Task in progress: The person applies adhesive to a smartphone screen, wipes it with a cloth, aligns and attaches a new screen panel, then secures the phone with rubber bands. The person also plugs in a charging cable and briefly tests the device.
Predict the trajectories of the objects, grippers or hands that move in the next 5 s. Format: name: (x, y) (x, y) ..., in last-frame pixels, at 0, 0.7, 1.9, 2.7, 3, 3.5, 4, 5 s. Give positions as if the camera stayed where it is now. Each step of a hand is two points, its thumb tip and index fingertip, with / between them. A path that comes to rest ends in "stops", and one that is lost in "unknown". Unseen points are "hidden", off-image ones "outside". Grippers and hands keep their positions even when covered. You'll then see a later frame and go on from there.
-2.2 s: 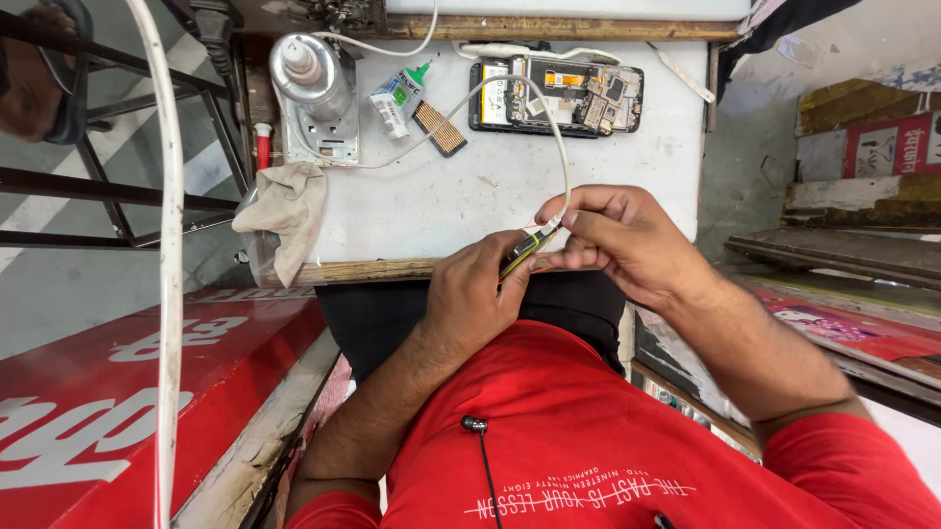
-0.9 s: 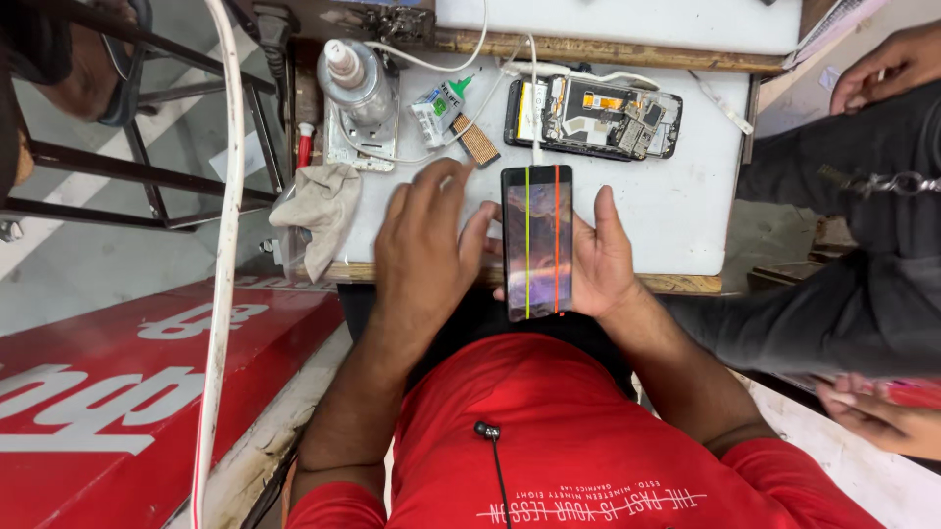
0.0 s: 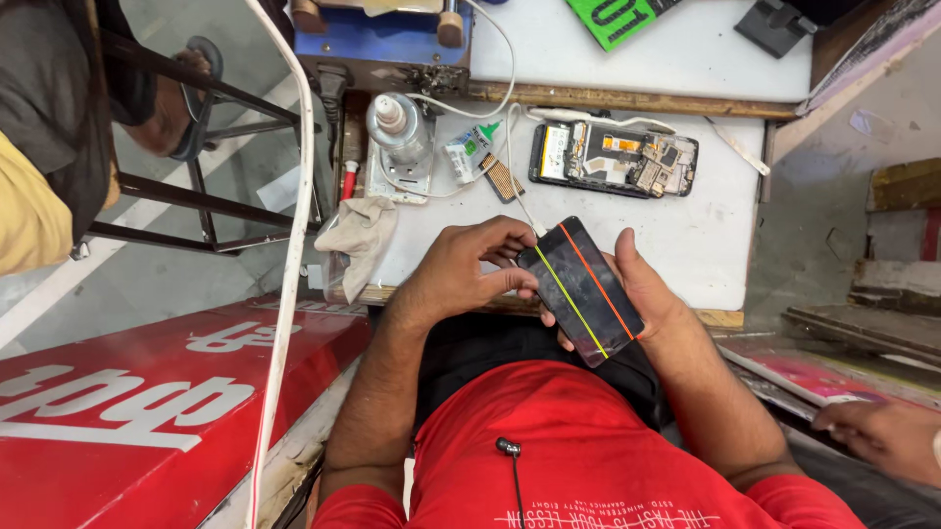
black smartphone with rubber bands: (579, 291) (596, 296) (605, 297) (598, 305) (594, 323) (534, 256) (534, 251) (530, 246)
white charging cable: (509, 129) (505, 148) (459, 186) (306, 240) (254, 235) stops
left hand: (532, 282)/(529, 240) (497, 238)/(487, 224) (399, 121)/(371, 109) (195, 201)/(118, 178) (556, 357)/(586, 291) (506, 294)/(528, 224) (502, 291)/(515, 223) (502, 286)/(506, 232)
right hand: (635, 231)/(540, 253) (644, 238)/(554, 257) (637, 246)/(559, 257) (624, 258)/(550, 275) (605, 250)/(538, 294) (613, 195)/(576, 195) outside outside

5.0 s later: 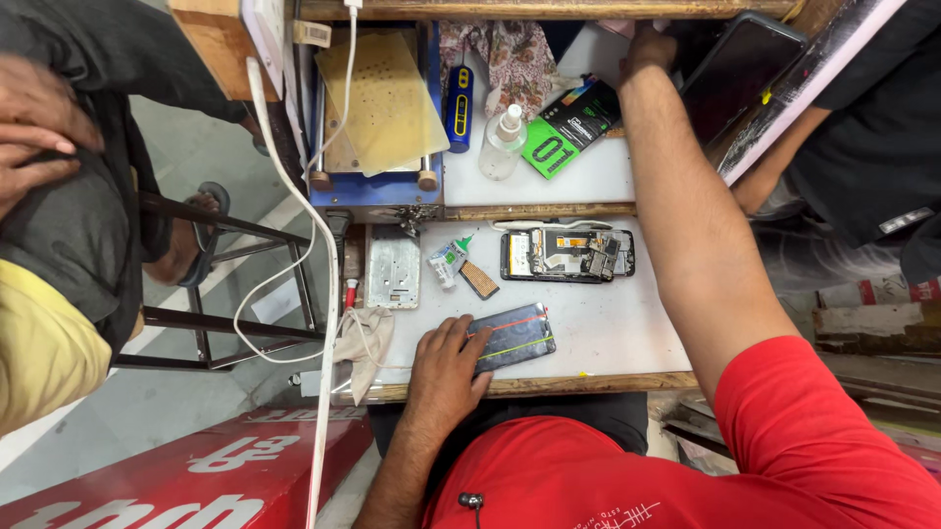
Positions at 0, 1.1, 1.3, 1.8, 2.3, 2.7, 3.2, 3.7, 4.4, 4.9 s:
black smartphone with rubber bands: (507, 336) (490, 337) (490, 338) (491, 335) (498, 336) (499, 331) (505, 334) (508, 348) (508, 379) (515, 403)
white charging cable: (265, 356) (265, 356) (265, 356) (265, 356) (265, 356) (265, 356) (265, 356) (265, 356) (281, 332) (322, 354)
orange rubber band: hidden hidden hidden hidden hidden (553, 268) (597, 287) (591, 324) (574, 334) (560, 342)
left hand: (488, 376)/(484, 326) (474, 374)/(469, 326) (473, 375)/(468, 327) (474, 374)/(469, 326) (481, 375)/(475, 326) (481, 371)/(479, 321) (488, 375)/(487, 318) (509, 367)/(497, 328) (507, 372)/(510, 342) (524, 395)/(525, 375)
right hand: outside/(642, 9) outside outside outside (588, 41)/(588, 40) (565, 268)/(564, 265) (598, 303)/(603, 294) (596, 328)/(594, 331) (527, 333)/(516, 333) (604, 329)/(569, 344)

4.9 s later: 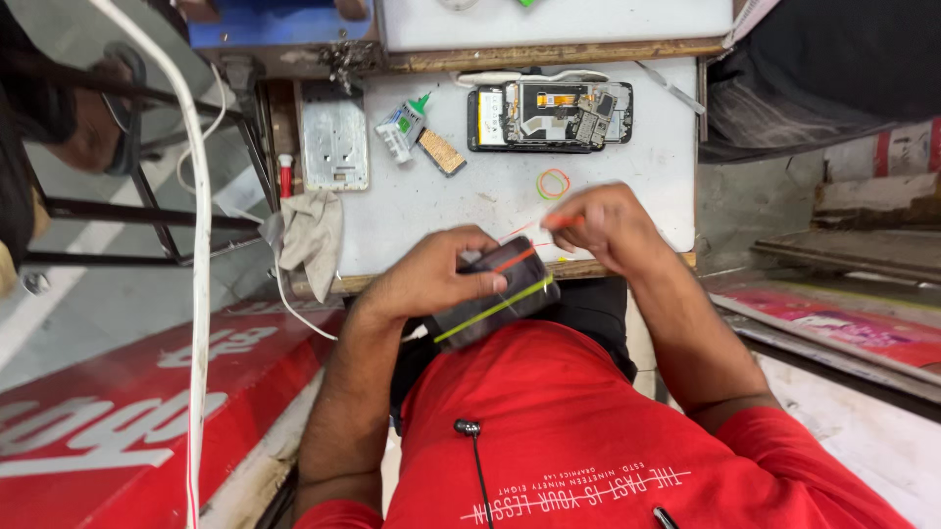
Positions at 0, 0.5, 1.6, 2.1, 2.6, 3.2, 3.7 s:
black smartphone with rubber bands: (491, 294) (524, 228) (495, 246) (498, 253) (504, 280) (484, 259) (472, 226)
white charging cable: (272, 242) (252, 209) (241, 268) (264, 252) (278, 203) (288, 197) (285, 210)
orange rubber band: (544, 225) (525, 233) (501, 208) (511, 220) (539, 263) (497, 227) (482, 186)
orange rubber band: (554, 182) (554, 182) (554, 182) (554, 182) (554, 182) (554, 182) (576, 184)
left hand: (501, 285)/(504, 263) (498, 243)/(491, 219) (487, 220)/(496, 208) (496, 233)/(504, 218) (522, 274)/(516, 269) (485, 241)/(489, 235) (465, 240)/(469, 216)
right hand: (598, 209)/(555, 227) (690, 179)/(618, 158) (539, 211)/(543, 165) (568, 204)/(537, 185) (537, 184)/(539, 230) (576, 191)/(567, 194) (581, 200)/(585, 194)

